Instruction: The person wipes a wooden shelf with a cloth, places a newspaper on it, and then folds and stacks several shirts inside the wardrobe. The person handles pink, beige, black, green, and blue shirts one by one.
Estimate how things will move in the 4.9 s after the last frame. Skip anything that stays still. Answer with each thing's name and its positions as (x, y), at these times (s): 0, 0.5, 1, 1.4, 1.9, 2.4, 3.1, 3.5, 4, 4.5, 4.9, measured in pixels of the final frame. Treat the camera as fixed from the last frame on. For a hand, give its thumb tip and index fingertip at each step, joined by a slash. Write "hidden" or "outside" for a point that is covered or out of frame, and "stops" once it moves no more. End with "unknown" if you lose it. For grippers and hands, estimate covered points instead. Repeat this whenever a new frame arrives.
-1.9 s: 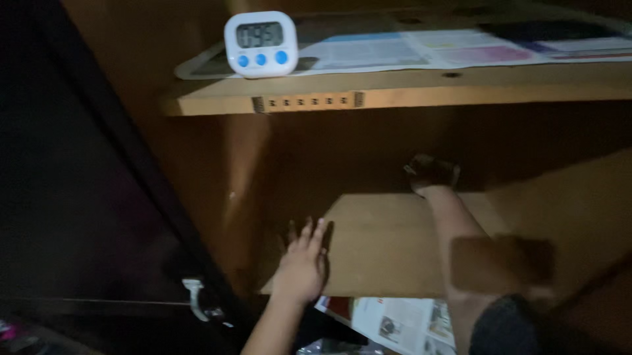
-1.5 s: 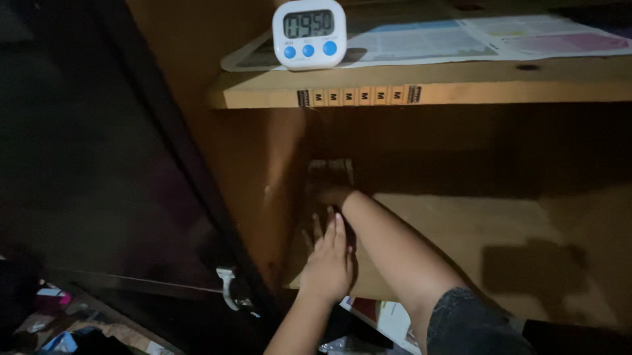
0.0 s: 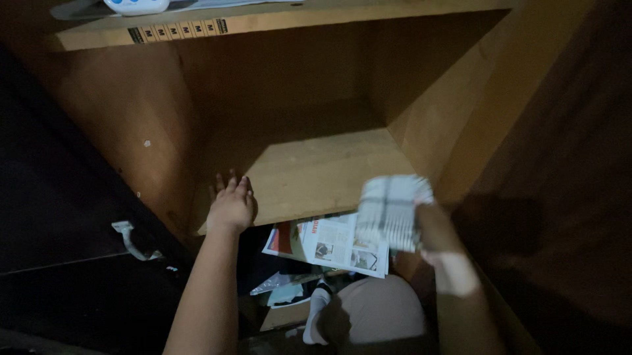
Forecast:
white checkered cloth: (393, 212) (331, 165) (317, 178) (335, 157) (361, 95) (410, 90) (357, 102) (380, 91) (414, 73) (345, 166) (368, 142)
left hand: (247, 193)/(243, 175) (247, 193)/(245, 178) (290, 185)/(285, 166) (333, 156)/(334, 154) (373, 98)/(366, 91) (438, 98)/(437, 83) (366, 94)/(365, 92) (378, 50)/(379, 50) (421, 93)/(422, 89) (328, 157)/(329, 144) (254, 187)/(246, 174)
right hand: (405, 202)/(400, 196) (331, 182)/(321, 172) (330, 166)/(319, 162) (370, 160)/(370, 155) (369, 160)/(372, 147) (362, 170)/(371, 162) (366, 176)/(368, 163) (375, 162)/(379, 159) (357, 167)/(363, 153) (383, 165)/(353, 165) (366, 152)/(368, 142)

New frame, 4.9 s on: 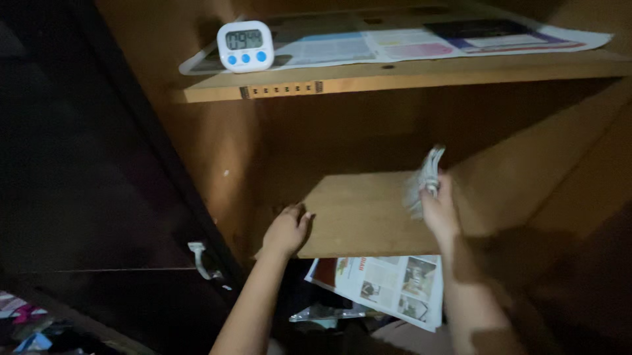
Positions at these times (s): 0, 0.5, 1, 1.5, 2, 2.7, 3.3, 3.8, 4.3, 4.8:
white checkered cloth: (426, 181) (388, 158) (298, 189) (351, 237) (446, 222) (333, 221) (431, 222) (352, 194) (340, 239) (457, 220)
left hand: (310, 215)/(303, 201) (305, 215)/(302, 205) (307, 216)/(295, 192) (314, 218)/(303, 201) (312, 222)/(311, 209) (308, 214)/(292, 204) (314, 223)/(299, 203) (302, 212)/(297, 195) (299, 214)/(295, 209) (300, 223)/(295, 212)
right hand: (423, 191)/(426, 181) (364, 160)/(369, 150) (288, 204)/(288, 199) (353, 260)/(329, 245) (424, 236)/(421, 216) (314, 246)/(312, 228) (407, 234)/(408, 220) (332, 209)/(335, 192) (326, 274)/(321, 243) (425, 228)/(431, 211)

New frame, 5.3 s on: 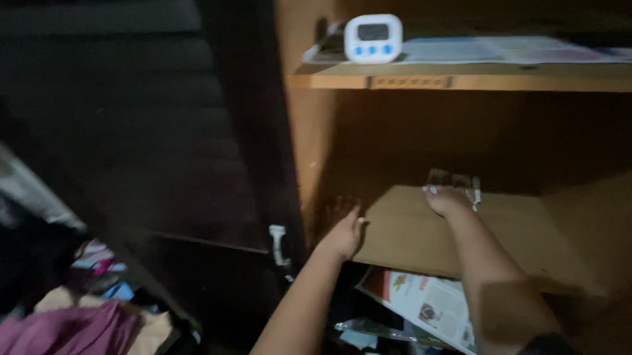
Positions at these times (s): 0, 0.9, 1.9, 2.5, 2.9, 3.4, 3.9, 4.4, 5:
white checkered cloth: (455, 187) (407, 248) (382, 269) (511, 283) (401, 262) (472, 272) (495, 274) (390, 261) outside
left hand: (362, 220)/(358, 201) (374, 259)/(376, 240) (328, 306)/(316, 273) (361, 285)/(357, 248) (366, 291)/(359, 248) (356, 288)/(358, 246) (359, 287)/(358, 247) (360, 291)/(354, 248) (354, 290)/(357, 247)
right hand: (424, 189)/(434, 188) (391, 275)/(385, 249) (374, 297)/(367, 262) (471, 295)/(482, 262) (386, 280)/(384, 250) (447, 294)/(453, 261) (463, 285)/(471, 256) (380, 290)/(370, 254) outside

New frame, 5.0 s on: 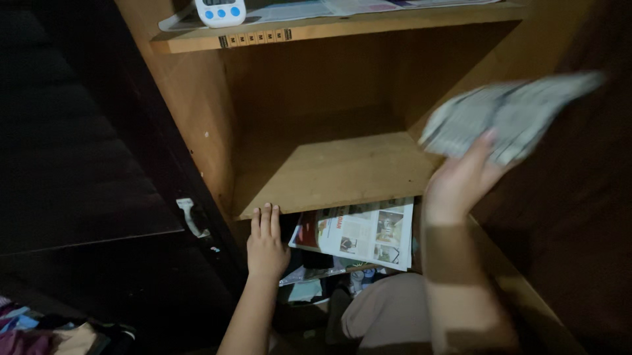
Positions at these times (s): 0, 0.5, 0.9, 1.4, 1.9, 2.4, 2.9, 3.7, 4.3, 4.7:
newspaper sheet with red advert: (355, 234) (355, 234) (355, 234) (356, 234) (335, 258) (338, 279) (319, 319) (282, 272) (310, 265) (331, 220)
left hand: (282, 244)/(274, 206) (281, 246)/(273, 207) (284, 244)/(276, 206) (280, 244)/(273, 207) (357, 301)/(349, 284) (302, 283)/(300, 269) (281, 296)/(282, 285) (184, 251)/(179, 247) (197, 244)/(194, 241) (221, 231)/(201, 222)
right hand: (481, 138)/(511, 124) (414, 34)/outside (422, 223)/(420, 225) (397, 250)/(396, 250) (367, 240)/(355, 240) (353, 266)/(328, 271) (402, 299)/(369, 290) (401, 232)/(398, 229) (402, 187)/(406, 183) (366, 138)/(368, 140)

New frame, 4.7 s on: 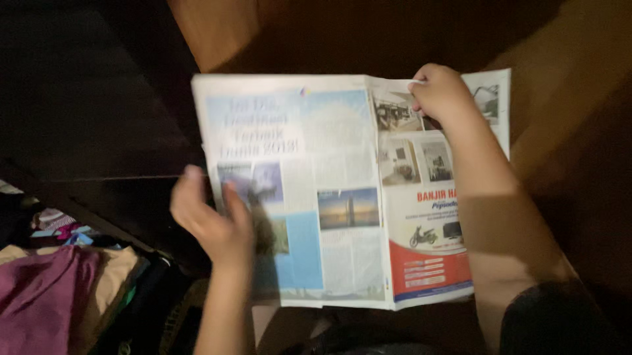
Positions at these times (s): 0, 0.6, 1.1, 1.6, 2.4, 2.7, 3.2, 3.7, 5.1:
newspaper sheet with red advert: (360, 189) (373, 147) (371, 147) (370, 127) (369, 112) (367, 115) (366, 106) stops
left hand: (234, 182)/(211, 171) (333, 201)/(317, 173) (319, 203)/(326, 179) (335, 203)/(323, 173) (328, 193)/(310, 164) (329, 174)/(310, 160) (326, 151)/(305, 132) (319, 152)/(296, 135) (315, 150)/(292, 132)
right hand: (412, 86)/(414, 89) (400, 85)/(409, 77) (347, 141)/(360, 120) (346, 130)/(354, 110) (424, 144)/(433, 124) (426, 146)/(433, 127) (441, 130)/(450, 118) (371, 124)/(380, 104) (427, 127)/(444, 114)

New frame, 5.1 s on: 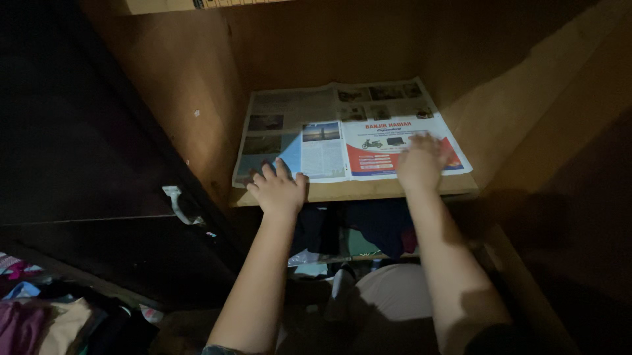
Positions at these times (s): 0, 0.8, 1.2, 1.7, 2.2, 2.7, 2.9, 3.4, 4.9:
pink shirt: (24, 328) (24, 328) (24, 328) (24, 328) outside outside outside (310, 265) (386, 298)
left hand: (297, 175)/(275, 159) (300, 196)/(302, 178) (269, 352)/(261, 336) outside outside outside outside (186, 307)/(253, 270) (334, 273)/(330, 276)
right hand: (401, 149)/(416, 136) (361, 259)/(370, 221) (334, 341)/(333, 323) outside outside outside (212, 306)/(172, 339) (351, 254)/(341, 198) (413, 255)/(418, 260)

